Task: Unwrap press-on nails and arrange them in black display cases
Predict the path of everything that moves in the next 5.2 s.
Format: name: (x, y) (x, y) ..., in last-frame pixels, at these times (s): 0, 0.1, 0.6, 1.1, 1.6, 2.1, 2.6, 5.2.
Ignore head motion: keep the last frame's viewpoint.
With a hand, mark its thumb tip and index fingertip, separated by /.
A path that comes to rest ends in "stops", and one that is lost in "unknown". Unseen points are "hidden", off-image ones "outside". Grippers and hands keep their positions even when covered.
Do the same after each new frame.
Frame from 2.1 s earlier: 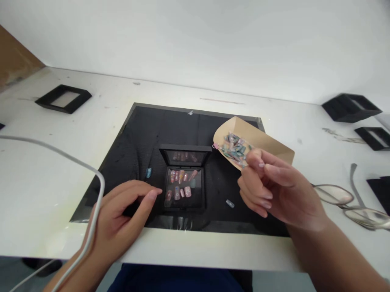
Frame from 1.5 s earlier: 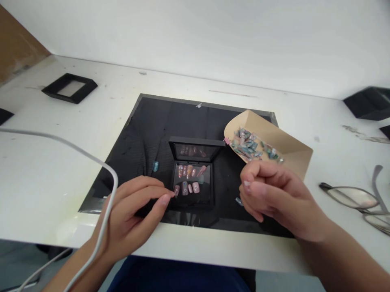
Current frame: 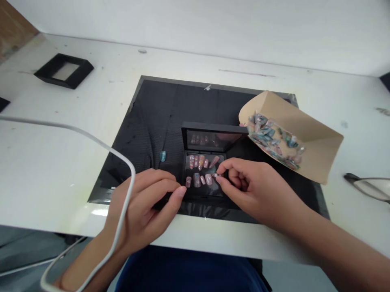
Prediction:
left hand: (178, 189)/(180, 192) (178, 189)/(179, 191) (176, 189)/(178, 190) (176, 185)/(177, 187) (179, 183)/(180, 186) (183, 185)/(181, 174) (191, 198)/(188, 199) (22, 89)/outside
right hand: (220, 179)/(220, 180) (221, 180)/(221, 179) (224, 181)/(223, 181) (223, 188)/(236, 208) (225, 188)/(232, 200) (228, 176)/(225, 181) (247, 136)/(246, 125) (235, 194)/(225, 178)

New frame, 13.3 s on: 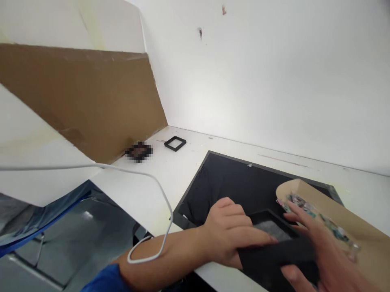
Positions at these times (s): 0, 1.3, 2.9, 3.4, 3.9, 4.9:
empty black hinged display case: (277, 250) (273, 240) (296, 219) (286, 214) (281, 221) (255, 219)
black windowed case sleeve: (175, 144) (175, 144) hidden (255, 199) hidden outside
left hand: (264, 255)/(274, 239) (266, 272)/(268, 247) (305, 246)/(323, 203) (276, 225)/(296, 197) (286, 248)/(303, 240) (253, 229)/(258, 197)
right hand: (278, 258)/(286, 206) (272, 238)/(284, 206) (290, 219)/(299, 191) (306, 225)/(297, 221) unknown

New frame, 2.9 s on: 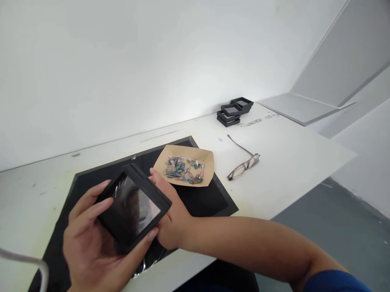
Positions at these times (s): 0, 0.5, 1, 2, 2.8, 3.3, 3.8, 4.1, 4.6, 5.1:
empty black hinged display case: (133, 207) (120, 212) (139, 210) (147, 214) (110, 237) (125, 215) (132, 231) (129, 236) (133, 246) (121, 234)
black windowed case sleeve: hidden (147, 193) (274, 41) (228, 105) (221, 112) stops
left hand: (150, 220)/(111, 191) (139, 216)/(101, 199) (151, 229)/(156, 211) (151, 222)/(141, 192) (109, 271)/(124, 199) (138, 249)/(127, 191) (148, 251)/(109, 197) (146, 244)/(118, 207) (150, 253)/(122, 208) (133, 275)/(85, 205)
right hand: (141, 204)/(146, 171) (131, 210)/(137, 206) (279, 63)/(277, 63) (228, 109)/(236, 106) (223, 131)/(221, 132) (116, 246)/(131, 172) unknown

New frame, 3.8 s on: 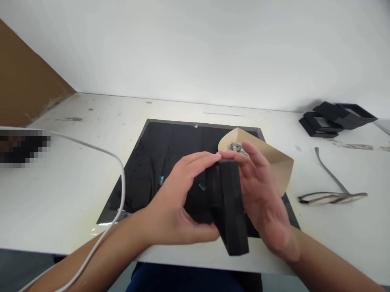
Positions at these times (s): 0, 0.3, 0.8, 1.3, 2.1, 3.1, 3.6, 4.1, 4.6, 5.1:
empty black hinged display case: (227, 204) (229, 209) (228, 221) (224, 203) (178, 183) (184, 158) (181, 163) (178, 160) (188, 176) (185, 174)
left hand: (223, 227)/(221, 159) (224, 220)/(231, 176) (225, 230)/(232, 179) (227, 249)/(215, 159) (160, 182)/(155, 113) (160, 127)/(161, 132) (160, 133)/(158, 146) (160, 139)/(153, 151) (196, 153)/(177, 153) (194, 152)/(180, 146)

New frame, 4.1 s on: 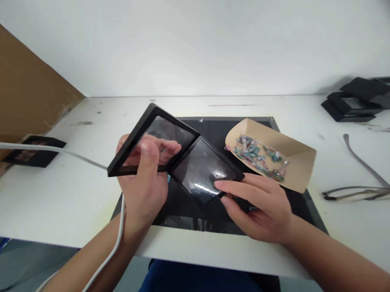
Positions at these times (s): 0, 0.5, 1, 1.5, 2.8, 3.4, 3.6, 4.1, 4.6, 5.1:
empty black hinged display case: (180, 158) (194, 174) (192, 171) (190, 161) stops
press-on nail in clear wrapper: hidden hidden (260, 149) (273, 142) (277, 127) (273, 126) (274, 129) (272, 133) (260, 137) (259, 182)
left hand: (156, 137)/(154, 150) (201, 149)/(181, 150) (199, 148)/(185, 142) (176, 131)/(162, 121) (186, 157)/(184, 154) (190, 159)/(193, 158) (194, 163)/(194, 160) (195, 164)/(196, 160) (197, 167)/(199, 164) (222, 188)/(223, 178)
right hand: (226, 193)/(216, 185) (272, 136)/(269, 132) (262, 148)/(256, 148) (274, 139)/(270, 141) (273, 130)/(267, 124) (268, 128)/(260, 127) (268, 129)/(270, 138) (264, 136)/(269, 139) (258, 137)/(254, 136) (249, 182)/(253, 181)

